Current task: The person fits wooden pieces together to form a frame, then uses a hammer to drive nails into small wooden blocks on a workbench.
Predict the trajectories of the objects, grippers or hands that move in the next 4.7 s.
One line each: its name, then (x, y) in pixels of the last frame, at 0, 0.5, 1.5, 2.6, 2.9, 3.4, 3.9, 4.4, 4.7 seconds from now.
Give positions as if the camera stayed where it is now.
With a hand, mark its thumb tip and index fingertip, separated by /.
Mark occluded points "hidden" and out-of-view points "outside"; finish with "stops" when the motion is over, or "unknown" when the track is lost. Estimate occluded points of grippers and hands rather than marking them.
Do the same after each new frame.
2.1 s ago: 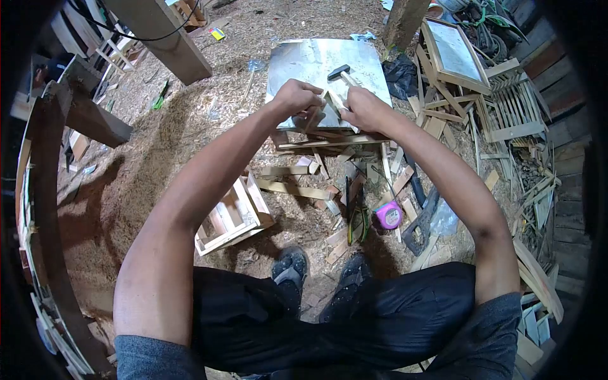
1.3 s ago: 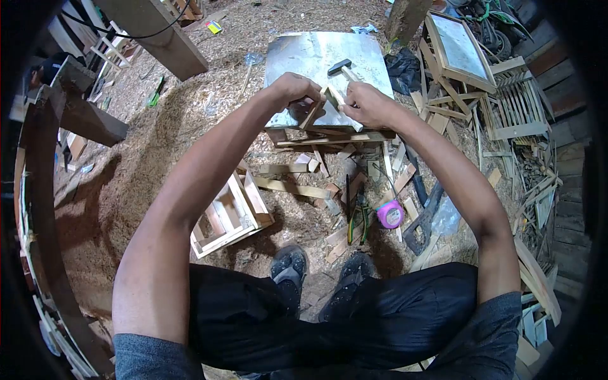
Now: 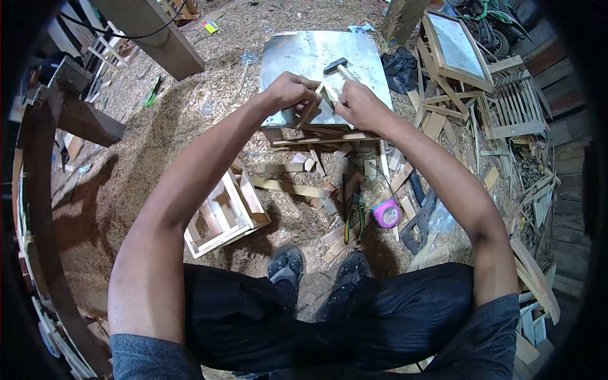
short wooden slat: (309, 108) (310, 108) (309, 107) (310, 108) (310, 103) (311, 92) (322, 87) stops
short wooden slat: (335, 101) (335, 99) (336, 101) (333, 101) (340, 91) (347, 85) (355, 89) (345, 93) (345, 94)
left hand: (320, 98)/(323, 90) (319, 94)/(321, 88) (321, 92)/(322, 86) (320, 93)/(321, 90) (325, 84)/(324, 81) (332, 75)/(331, 54) (332, 91)/(340, 75) (331, 94)/(335, 76) (330, 97)/(331, 79)
right hand: (337, 104)/(348, 106) (337, 104)/(349, 107) (337, 104)/(349, 106) (338, 107)/(345, 106) (341, 104)/(345, 100) (347, 97)/(350, 91) (353, 105)/(356, 87) (342, 102)/(341, 86) (342, 103)/(342, 87)

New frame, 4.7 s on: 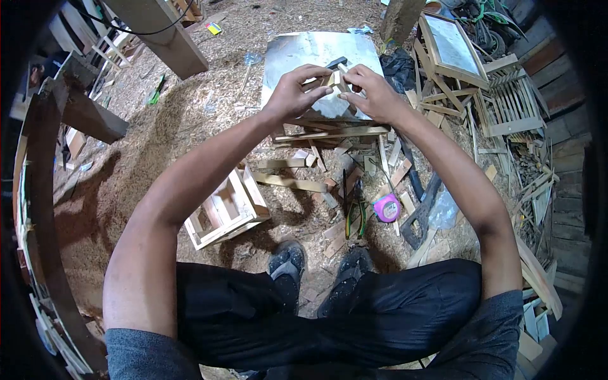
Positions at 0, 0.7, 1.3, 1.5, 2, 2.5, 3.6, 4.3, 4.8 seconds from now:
short wooden slat: (328, 82) (326, 82) (325, 84) (325, 84) (325, 85) (327, 82) (312, 77) (319, 79) (322, 77)
short wooden slat: (345, 88) (344, 88) (344, 88) (344, 88) (343, 88) (344, 86) (333, 78) (339, 81) (337, 82)
left hand: (331, 91)/(332, 74) (326, 91)/(329, 73) (327, 94)/(329, 75) (326, 93)/(329, 74) (327, 94)/(330, 77) (327, 93)/(330, 74) (311, 91)/(314, 74) (317, 95)/(319, 77) (330, 86)/(330, 69)

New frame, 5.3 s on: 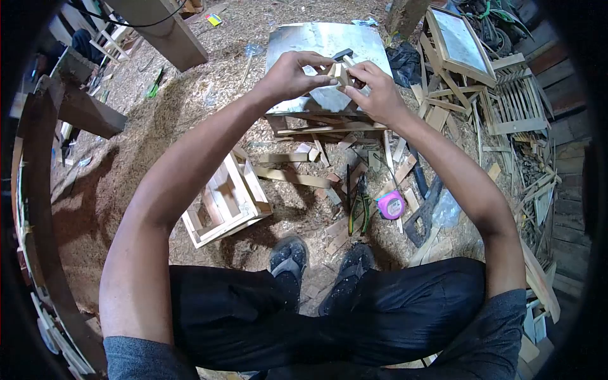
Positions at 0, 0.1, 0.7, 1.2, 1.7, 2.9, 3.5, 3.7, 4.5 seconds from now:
short wooden slat: (330, 72) (330, 72) (332, 68) (332, 71) (333, 69) (331, 67) (311, 80) (311, 75) (318, 78)
short wooden slat: (344, 78) (344, 78) (346, 74) (354, 78) (350, 73) (345, 74) (335, 91) (344, 82) (345, 78)
left hand: (335, 84)/(335, 66) (336, 83)/(335, 65) (338, 79)/(335, 61) (338, 80)/(335, 66) (339, 80)/(337, 64) (337, 78)/(335, 63) (305, 99)/(311, 87) stops
right hand: (345, 88)/(345, 70) (346, 87)/(345, 69) (347, 85)/(346, 71) (356, 78)/(353, 69) (345, 80)/(347, 70) (339, 84)/(345, 79) (343, 103)/(348, 92) (347, 103)/(353, 92) (343, 101)/(347, 89)

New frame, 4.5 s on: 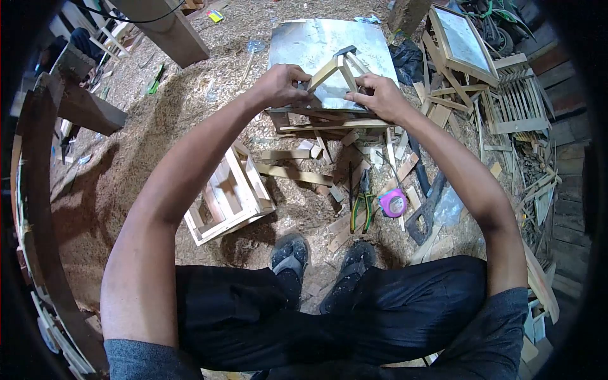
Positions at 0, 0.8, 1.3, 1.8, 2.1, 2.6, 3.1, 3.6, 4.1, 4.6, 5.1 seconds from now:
left hand: (311, 99)/(314, 87) (313, 96)/(315, 84) (312, 95)/(316, 84) (312, 96)/(316, 84) (313, 99)/(317, 84) (319, 86)/(322, 65) (324, 87)/(327, 70) (324, 88)/(326, 69) (324, 85)/(329, 69) (344, 74)/(341, 56) (347, 75)/(339, 60)
right hand: (347, 98)/(350, 85) (348, 92)/(353, 80) (349, 93)/(356, 82) (350, 95)/(358, 83) (349, 95)/(357, 83) (349, 95)/(357, 83) (351, 95)/(358, 83) (355, 95)/(361, 84) (354, 94)/(363, 84) (360, 93)/(362, 84) (362, 92)/(362, 83)

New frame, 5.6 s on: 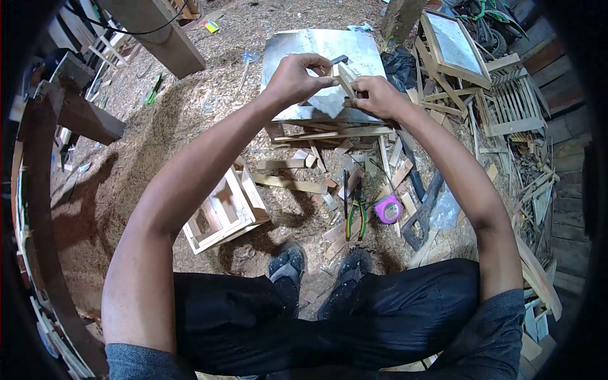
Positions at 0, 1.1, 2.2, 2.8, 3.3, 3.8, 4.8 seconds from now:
left hand: (337, 83)/(329, 68) (340, 84)/(331, 67) (328, 95)/(322, 77) (325, 97)/(321, 78) (322, 91)/(323, 72) (328, 97)/(329, 82) (334, 86)/(332, 66)
right hand: (348, 102)/(354, 94) (353, 90)/(349, 69) (346, 92)/(344, 76) (345, 94)/(345, 81) (346, 93)/(343, 76) stops

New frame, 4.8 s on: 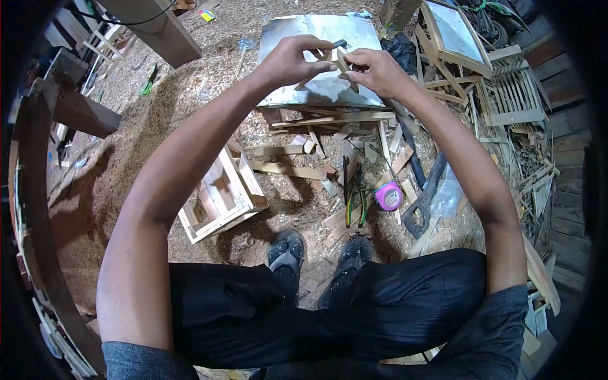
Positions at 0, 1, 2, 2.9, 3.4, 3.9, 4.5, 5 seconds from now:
short wooden slat: (316, 68) (317, 68) (317, 68) (318, 64) (321, 63) (323, 63) (322, 61) (327, 59)
left hand: (333, 69)/(331, 49) (321, 79)/(316, 64) (320, 77)/(318, 66) (334, 70)/(328, 54) stops

